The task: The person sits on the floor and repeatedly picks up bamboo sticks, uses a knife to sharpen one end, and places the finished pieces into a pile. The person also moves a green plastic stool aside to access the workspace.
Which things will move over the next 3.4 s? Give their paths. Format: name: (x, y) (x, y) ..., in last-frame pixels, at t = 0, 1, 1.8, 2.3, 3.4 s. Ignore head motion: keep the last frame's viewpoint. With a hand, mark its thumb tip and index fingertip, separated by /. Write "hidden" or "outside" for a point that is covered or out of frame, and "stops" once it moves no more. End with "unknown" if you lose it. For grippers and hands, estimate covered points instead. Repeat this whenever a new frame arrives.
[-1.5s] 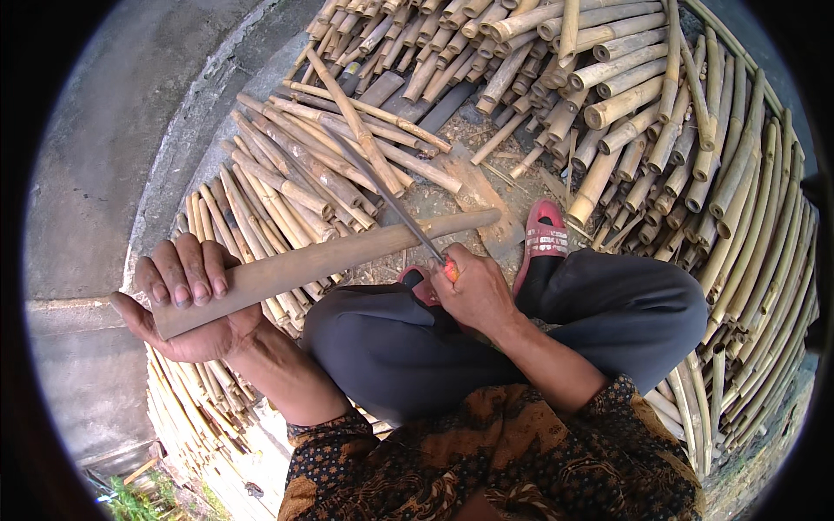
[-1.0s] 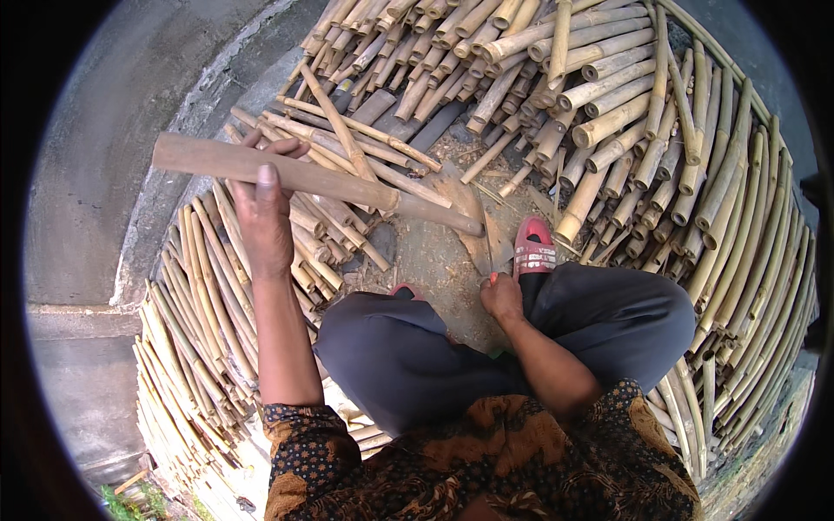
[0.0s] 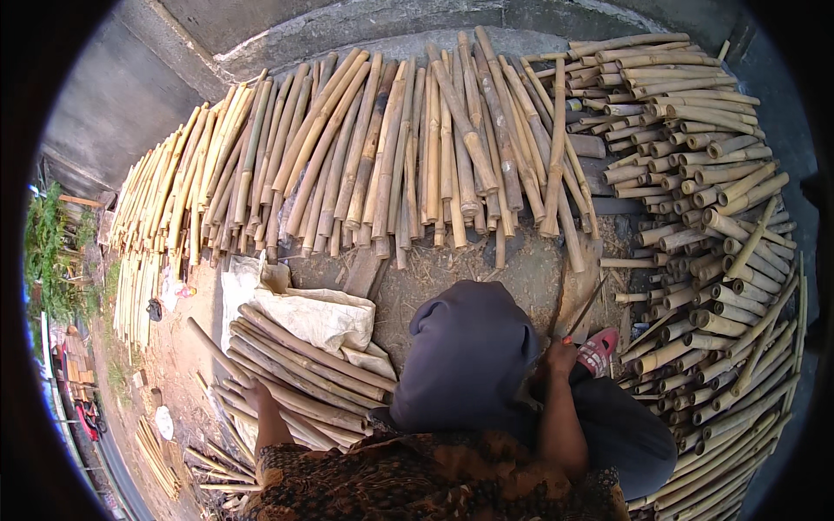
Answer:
left hand: (252, 373)/(242, 385) (270, 378)/(257, 383) (379, 205)/(382, 213) (373, 188)/(379, 197) (400, 211)/(384, 209)

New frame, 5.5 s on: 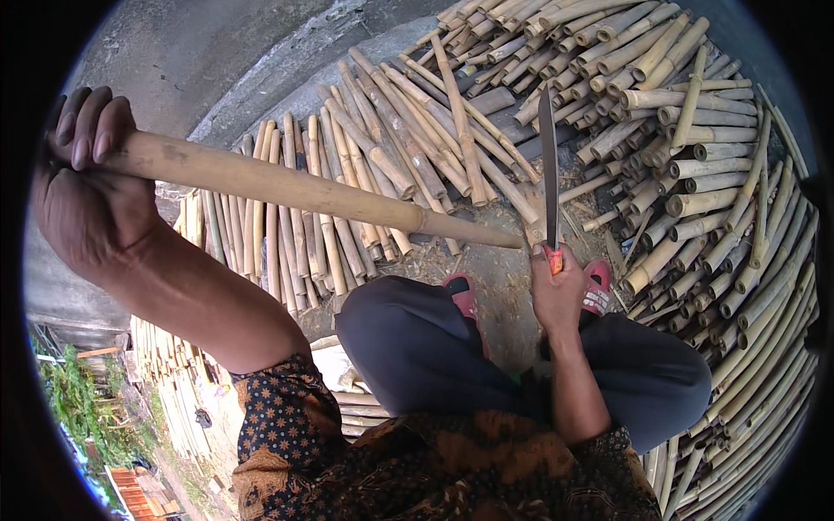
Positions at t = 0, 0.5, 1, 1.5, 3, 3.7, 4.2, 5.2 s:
long knife with orange handle: (550, 176) (478, 181) (533, 187) (514, 197) (528, 203) (495, 195) (476, 199) (554, 227)
weathered bamboo stick with dark streak: (306, 193) (467, 162) (501, 161) (504, 192) (469, 215) (458, 217) (455, 214) (325, 195)
right hand: (534, 253)/(537, 257) (497, 264)/(508, 257) (524, 247)/(531, 260) (510, 257)/(518, 263) (522, 260)/(530, 267) (504, 276)/(516, 274) (500, 278)/(508, 278) (550, 268)/(551, 285)

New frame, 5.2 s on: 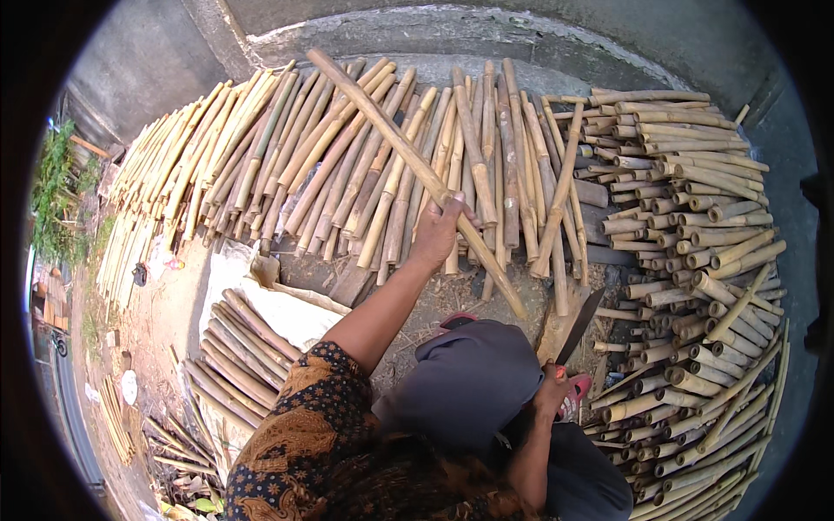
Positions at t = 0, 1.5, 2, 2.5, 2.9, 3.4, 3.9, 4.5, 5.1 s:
long knife with orange handle: (577, 331) (563, 345) (564, 342) (565, 341) (595, 335) (588, 324) (567, 299) (574, 286) (557, 301)
smooth yellow bamboo stick: (442, 152) (437, 167) (417, 167) (382, 203) (463, 210) (551, 249) (553, 268) (556, 280) (545, 292)
left hand: (459, 196)/(463, 208) (428, 239)/(415, 224) (388, 207)/(394, 223) (419, 218)/(414, 200) (456, 187)/(464, 189) (543, 119)/(562, 122) (582, 146)/(566, 168) (584, 166)/(572, 191) (541, 173)/(540, 245)
right hand: (552, 360)/(545, 374) (541, 366)/(533, 373) (539, 361)/(531, 368) (543, 357)/(532, 364) (561, 357)/(553, 365) (553, 359)/(550, 364) (544, 348)/(544, 352) (542, 347)/(537, 353) (532, 348)/(534, 355)

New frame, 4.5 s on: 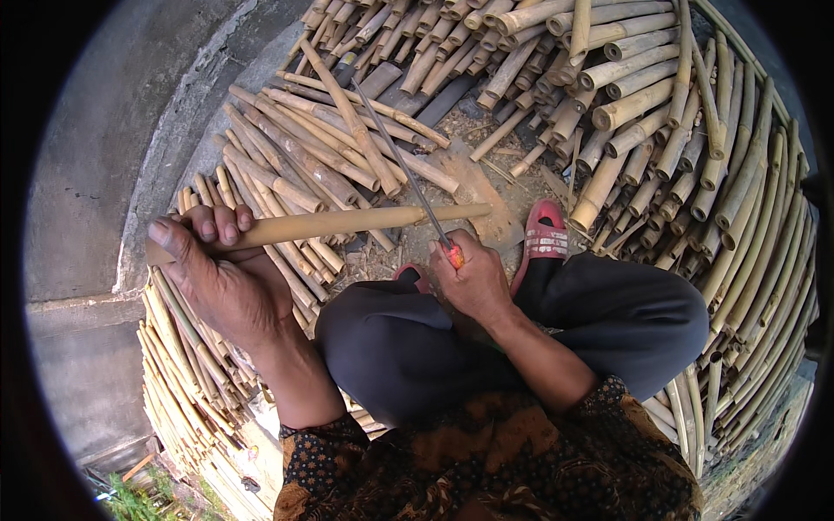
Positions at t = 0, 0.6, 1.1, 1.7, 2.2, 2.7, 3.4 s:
long knife with orange handle: (408, 173) (413, 200) (428, 195) (411, 204) (425, 193) (434, 169) (412, 192)
smooth yellow bamboo stick: (332, 223) (339, 240) (340, 257) (332, 264) (337, 256) stops
left hand: (151, 234)/(186, 229) (136, 297)/(197, 298) (138, 332)/(202, 326) (137, 336)/(205, 330) (138, 313)/(201, 309) (132, 305)/(205, 309) (129, 282)/(208, 316)
right hand: (441, 248)/(452, 250) (437, 256)/(452, 255) (445, 255)/(458, 253) (438, 255)/(452, 255) (441, 249)/(457, 252) (456, 247)/(469, 248) (443, 258)/(459, 255)

